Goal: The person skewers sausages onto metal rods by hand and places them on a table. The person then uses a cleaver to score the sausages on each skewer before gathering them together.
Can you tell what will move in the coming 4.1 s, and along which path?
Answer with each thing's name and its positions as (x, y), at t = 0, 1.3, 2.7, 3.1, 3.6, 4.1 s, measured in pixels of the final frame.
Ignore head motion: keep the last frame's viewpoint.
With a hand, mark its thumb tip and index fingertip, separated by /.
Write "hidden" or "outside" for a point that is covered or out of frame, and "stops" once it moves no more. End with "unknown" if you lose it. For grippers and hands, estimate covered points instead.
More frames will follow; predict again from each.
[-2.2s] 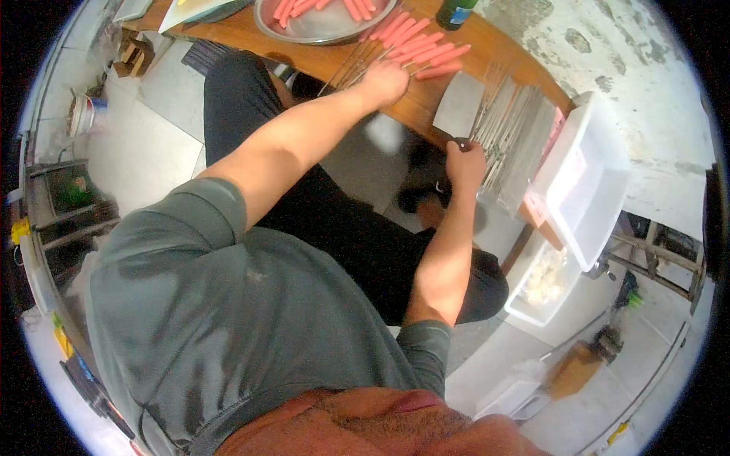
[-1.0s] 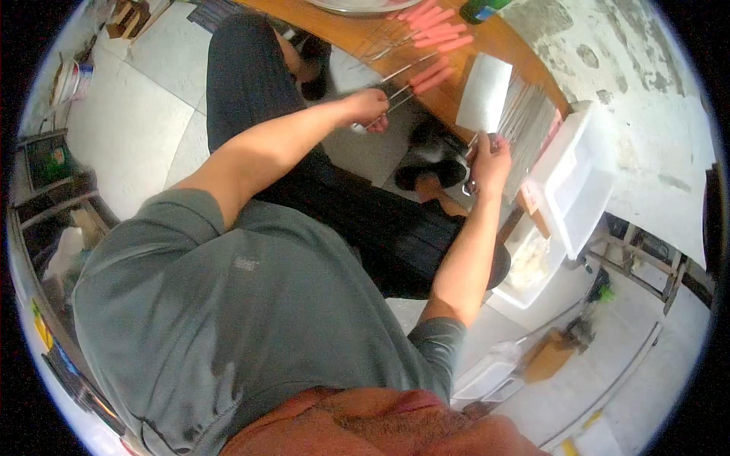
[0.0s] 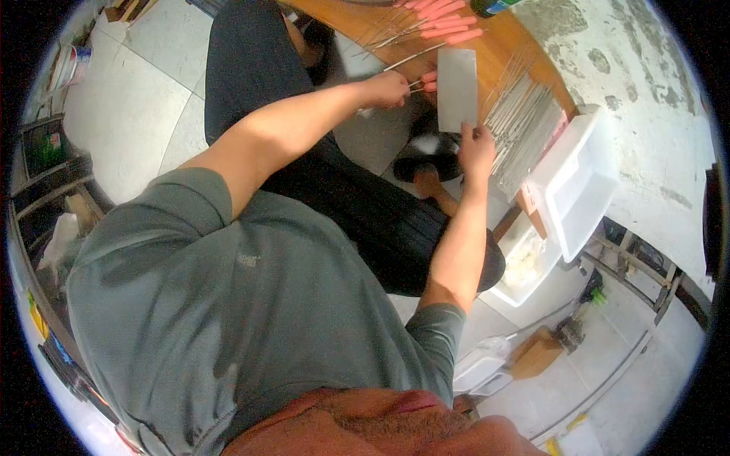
steel cleaver: (457, 92) (454, 86) (457, 97) (464, 90) (468, 93) (474, 93)
right hand: (466, 124)/(475, 125) (468, 113)/(476, 113) (470, 126)/(478, 135) (475, 115)/(482, 125) (480, 119)/(488, 128) (485, 118)/(493, 130)

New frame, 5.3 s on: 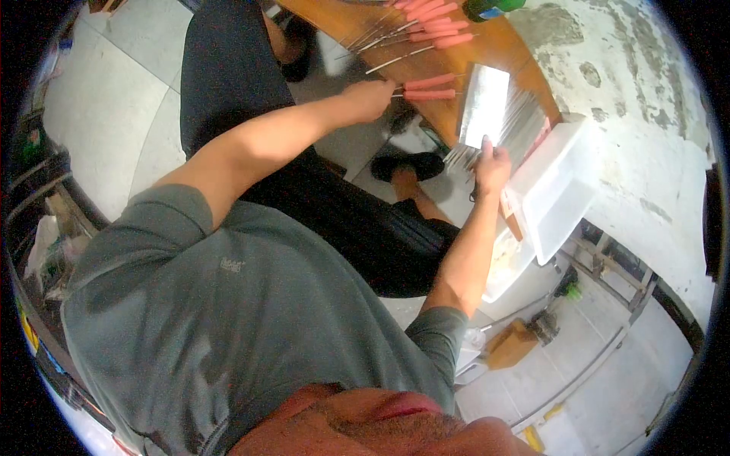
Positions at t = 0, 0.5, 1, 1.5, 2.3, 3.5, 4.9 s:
steel cleaver: (485, 107) (441, 95) (446, 94) (445, 90) (439, 101) (455, 99) (541, 104)
pair of skewered sausages: (430, 88) (415, 85) (415, 85) (416, 84) (413, 86) (420, 86) (456, 57)
left hand: (385, 101)/(381, 96) (400, 100)/(398, 107) (394, 100)/(388, 107) (396, 95)/(393, 103) (396, 94)/(391, 101) (393, 93)/(388, 100) (427, 69)/(419, 70)
right hand: (486, 139)/(486, 150) (454, 125)/(458, 137) (454, 124)/(459, 134) (456, 120)/(461, 128) (454, 129)/(460, 138) (465, 125)/(472, 132) (535, 142)/(524, 152)

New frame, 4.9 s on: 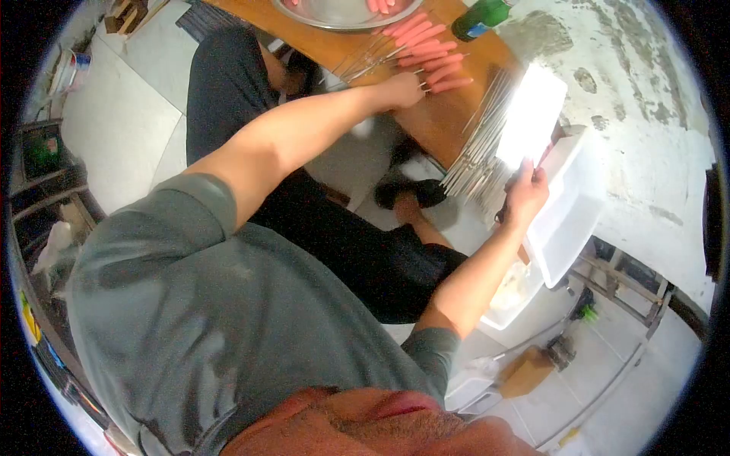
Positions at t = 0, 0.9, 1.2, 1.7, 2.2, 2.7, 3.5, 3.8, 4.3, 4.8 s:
steel cleaver: (532, 116) (535, 124) (526, 122) (442, 126) (433, 126) (436, 123) (431, 127) (436, 125) (442, 130) (451, 131)
pair of skewered sausages: (427, 52) (428, 51) (437, 90) (413, 115) (406, 118) (410, 116) (407, 117) (410, 116) stops
left hand: (419, 94)/(413, 95) (395, 61)/(392, 56) (407, 97)/(401, 103) (390, 119)/(389, 126) (386, 127)/(380, 135) (390, 127)/(386, 134) (390, 124)/(385, 129) stops
right hand: (528, 156)/(519, 168) (527, 162)/(518, 180) (518, 162)/(511, 176) (453, 159)/(457, 169) (444, 155)/(451, 167) (445, 155)/(452, 165) (445, 160)/(452, 166) (448, 154)/(456, 163) (453, 158)/(459, 165) (462, 159)/(468, 168)

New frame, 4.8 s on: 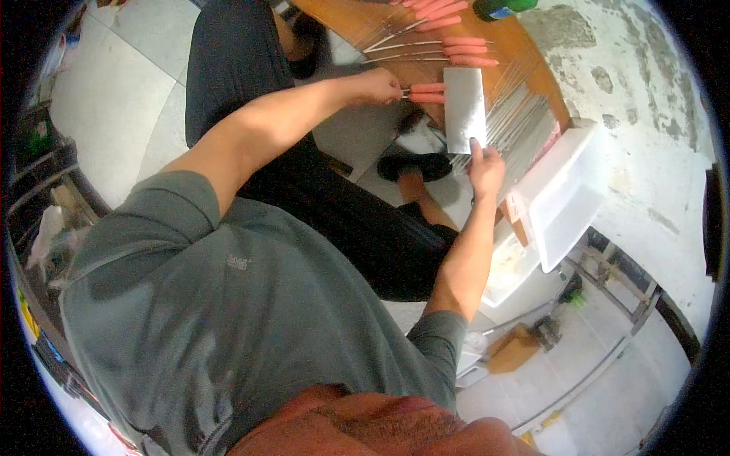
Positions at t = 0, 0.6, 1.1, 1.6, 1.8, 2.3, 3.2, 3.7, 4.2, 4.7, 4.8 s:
steel cleaver: (465, 111) (489, 112) (476, 107) (493, 111) (491, 107) (449, 100) (447, 104) (458, 104) (472, 101) (484, 104) (479, 102)
right hand: (475, 140)/(479, 149) (490, 143)/(488, 155) (481, 137)/(487, 148) (489, 143)/(489, 155) (489, 141)/(486, 150) (458, 129)/(462, 140) (459, 135)/(464, 145) (468, 134)/(472, 145) (477, 130)/(481, 139) (485, 136)/(486, 147) (485, 133)/(488, 145)

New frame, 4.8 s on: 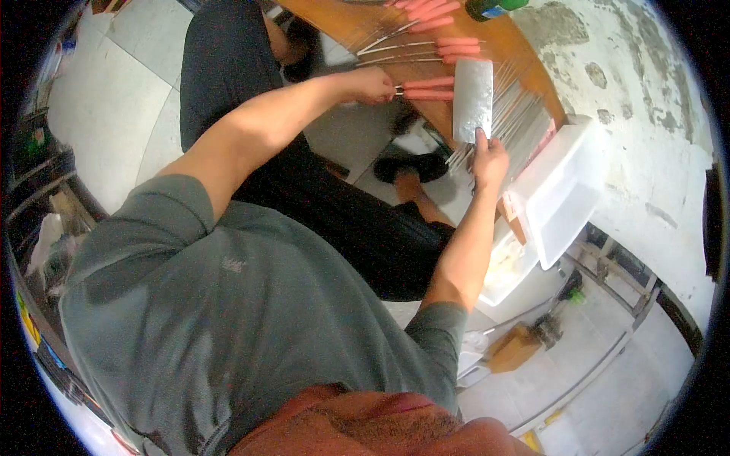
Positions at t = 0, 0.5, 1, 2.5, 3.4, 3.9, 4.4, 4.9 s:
steel cleaver: (473, 101) (487, 111) (529, 109) (532, 106) (531, 103) (524, 112) (506, 112) (492, 94)
pair of skewered sausages: (430, 89) (432, 88) (463, 47) (455, 36) stops
pair of skewered sausages: hidden hidden (431, 5) (431, 5) (431, 3) (476, 58) (441, 89) (437, 87)
left hand: (394, 94)/(387, 101) (394, 91)/(386, 100) (434, 56)/(423, 53) (408, 30)/(405, 24) (406, 17)/(406, 12) (416, 66)/(420, 66) (397, 91)/(393, 97) (396, 89)/(388, 96)
right hand: (480, 132)/(484, 144) (486, 143)/(485, 153) (524, 145)/(514, 157) (525, 144)/(514, 160) (524, 143)/(512, 160) (520, 147)/(514, 160) (510, 146)/(507, 157) (499, 120)/(506, 130)

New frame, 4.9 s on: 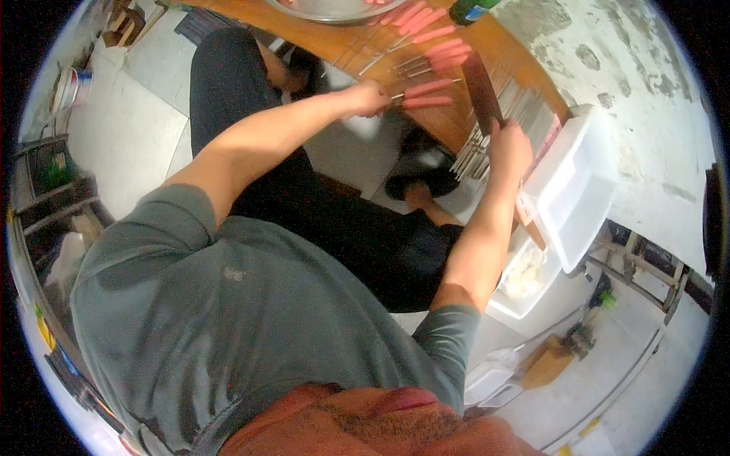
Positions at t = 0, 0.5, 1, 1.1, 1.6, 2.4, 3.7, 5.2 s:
steel cleaver: (482, 93) (479, 95) (439, 101) (433, 101) (434, 99) (438, 110) (457, 108) (437, 100)
pair of skewered sausages: (428, 95) (424, 87) (408, 100) (405, 100) (407, 100) (407, 100) (415, 95) (405, 91)
right hand: (493, 118)/(503, 128) (491, 126)/(494, 138) (456, 130)/(459, 140) (450, 129)/(455, 138) (450, 127)/(455, 134) (454, 138)/(461, 147) (471, 135)/(478, 146) (452, 128)/(458, 140)

